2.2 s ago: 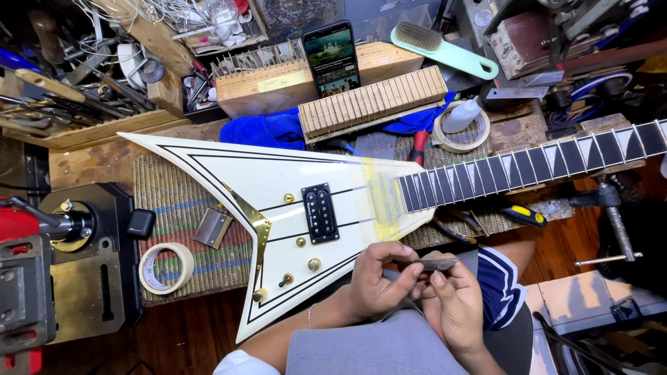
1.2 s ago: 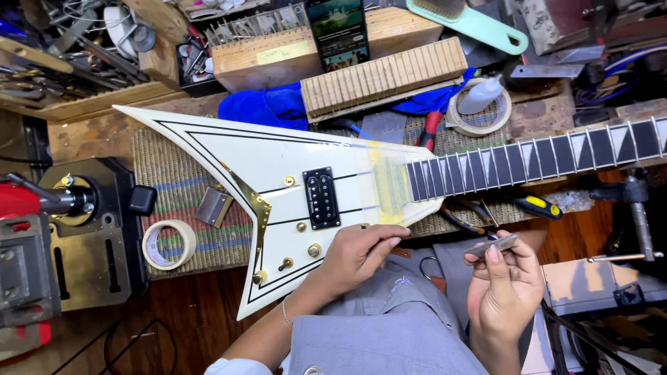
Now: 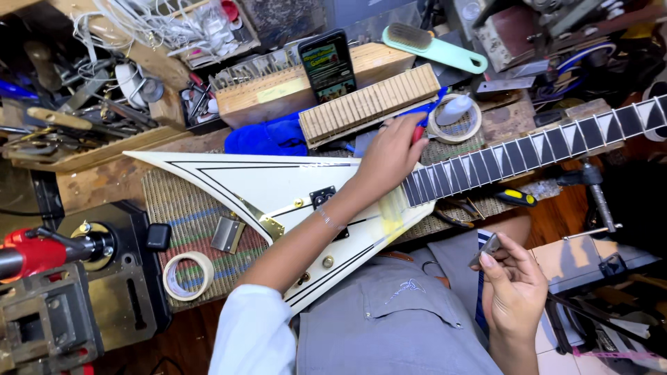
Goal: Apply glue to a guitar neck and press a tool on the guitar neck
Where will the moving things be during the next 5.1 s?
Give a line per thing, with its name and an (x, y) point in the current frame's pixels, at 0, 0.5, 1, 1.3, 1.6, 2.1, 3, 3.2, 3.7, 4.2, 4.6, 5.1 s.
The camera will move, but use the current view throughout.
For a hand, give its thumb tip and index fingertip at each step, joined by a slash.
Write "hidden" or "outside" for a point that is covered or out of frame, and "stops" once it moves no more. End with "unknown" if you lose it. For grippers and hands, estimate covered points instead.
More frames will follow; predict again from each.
small grey metal blade tool: (486, 251) (502, 256) (502, 249) (512, 246) (505, 244) (499, 236) (486, 231) (483, 228) (475, 224) stops
translucent plastic glue bottle: (452, 110) (459, 106) (461, 104) (477, 119) (470, 199) (447, 226) (440, 217) (433, 212) (422, 212) (422, 214) (426, 213) (428, 213)
left hand: (425, 139)/(425, 118) (458, 120)/(455, 86) (460, 117)/(458, 101) (481, 128)/(483, 102) (477, 211)/(489, 171) (456, 240)/(451, 211) (453, 229)/(447, 206) (446, 224)/(443, 200) (434, 223)/(423, 200) (436, 225)/(426, 201) (438, 223)/(430, 200) (439, 222)/(432, 201)
right hand: (483, 258)/(501, 235) (500, 263)/(517, 242) (501, 256)/(518, 233) (509, 253)/(531, 230) (502, 250)/(522, 229) (500, 241)/(510, 233) (489, 234)/(492, 225) (488, 232)/(489, 223) (479, 227)/(481, 220) stops

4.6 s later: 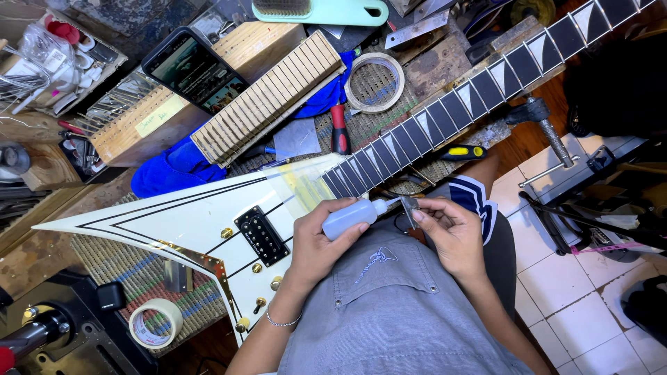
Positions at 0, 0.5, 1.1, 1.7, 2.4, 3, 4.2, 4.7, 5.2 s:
small grey metal blade tool: (410, 210) (412, 210) (411, 210) (412, 210) (416, 203) (420, 196) (424, 203) (417, 208) (416, 207)
right hand: (414, 213)/(415, 202) (417, 212)/(416, 201) (415, 211)/(415, 201) (416, 211)/(416, 201) (420, 208)/(422, 198) (427, 199)/(429, 193) (430, 201)/(432, 195) (424, 206)/(424, 198) (424, 205)/(423, 198)

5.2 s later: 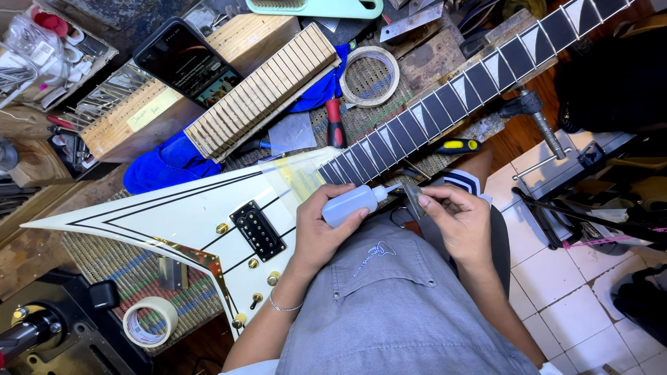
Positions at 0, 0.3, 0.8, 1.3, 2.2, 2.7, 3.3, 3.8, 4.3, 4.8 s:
small grey metal blade tool: (413, 200) (412, 201) (412, 200) (412, 200) (412, 200) (414, 198) (427, 193) (433, 188) (429, 190) (423, 191)
translucent plastic glue bottle: (351, 205) (351, 205) (352, 204) (351, 205) (352, 205) (349, 203) (344, 147) (366, 71) (362, 69) (359, 75)
left hand: (366, 213)/(351, 189) (366, 212)/(352, 189) (367, 212)/(352, 189) (365, 211)/(351, 190) (367, 214)/(352, 191) (363, 213)/(347, 188) (360, 156)/(341, 125) (370, 84)/(363, 59) (367, 82)/(360, 61) (341, 104)/(333, 80)
right hand: (421, 198)/(420, 190) (420, 198)/(419, 190) (420, 198)/(419, 190) (419, 198)/(419, 190) (419, 198)/(420, 190) (421, 198)/(422, 191) (432, 192)/(434, 184) (438, 189)/(442, 178) (435, 191)/(438, 182) (430, 192)/(430, 182)

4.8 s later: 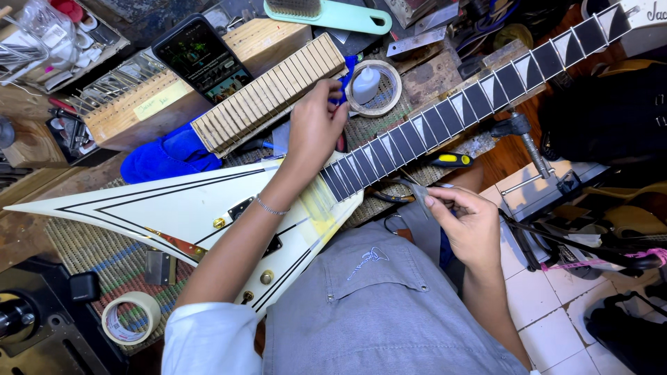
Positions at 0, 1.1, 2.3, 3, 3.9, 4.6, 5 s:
small grey metal blade tool: (420, 198) (379, 154) (377, 157) (380, 163) (370, 143) (387, 174) (371, 153)
left hand: (346, 110)/(340, 87) (352, 202)/(331, 169) unknown
right hand: (426, 198)/(426, 190) (389, 159)/(386, 145) (388, 164)/(382, 150) (392, 166)/(385, 153) (382, 151)/(375, 140) (395, 181)/(391, 167) (382, 158)/(375, 146)

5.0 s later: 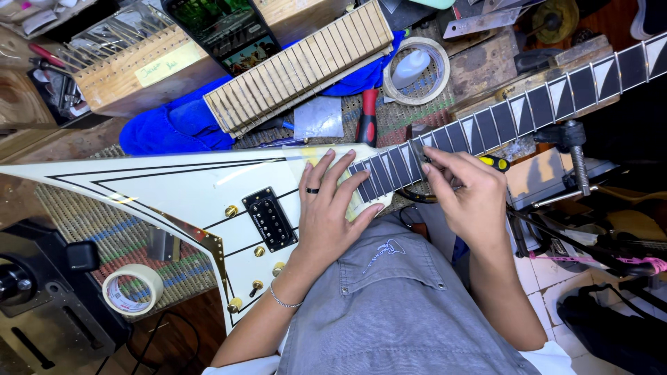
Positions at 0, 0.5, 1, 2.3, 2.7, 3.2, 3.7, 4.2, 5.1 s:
small grey metal blade tool: (418, 157) (420, 162) (432, 189) (417, 154) (419, 161) (415, 153) (412, 149) (413, 151) (417, 160)
right hand: (429, 165)/(425, 150) (433, 172)/(427, 157) (440, 199)/(438, 183) (427, 162)/(421, 148) (430, 170)/(423, 154) (424, 163)/(418, 150) (420, 160)/(414, 147) (421, 160)/(416, 149) (426, 167)/(420, 157)

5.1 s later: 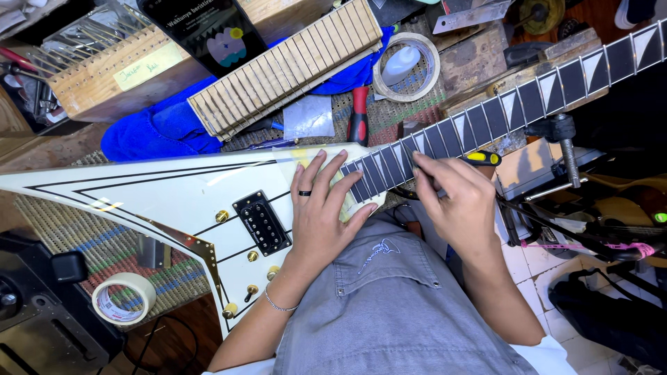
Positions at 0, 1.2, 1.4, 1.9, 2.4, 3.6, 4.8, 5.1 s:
small grey metal blade tool: (410, 159) (437, 214) (438, 220) (449, 230) (452, 226) (464, 206) (438, 214) (437, 214)
translucent plastic glue bottle: (400, 66) (400, 66) (400, 66) (400, 66) (400, 66) (424, 146) (398, 228) (398, 227)
left hand: (376, 205)/(362, 173) (289, 137)/(256, 100) (203, 35)/outside outside (390, 77)/(374, 53) (430, 160)/(444, 112) (409, 236)/(410, 206) (408, 234)/(411, 203)
right hand: (419, 167)/(413, 156) (444, 222)/(442, 211) (444, 229)/(445, 214) (455, 237)/(458, 224) (456, 235)/(463, 218) (468, 219)/(477, 196) (444, 220)/(448, 205) (443, 220)/(447, 205)

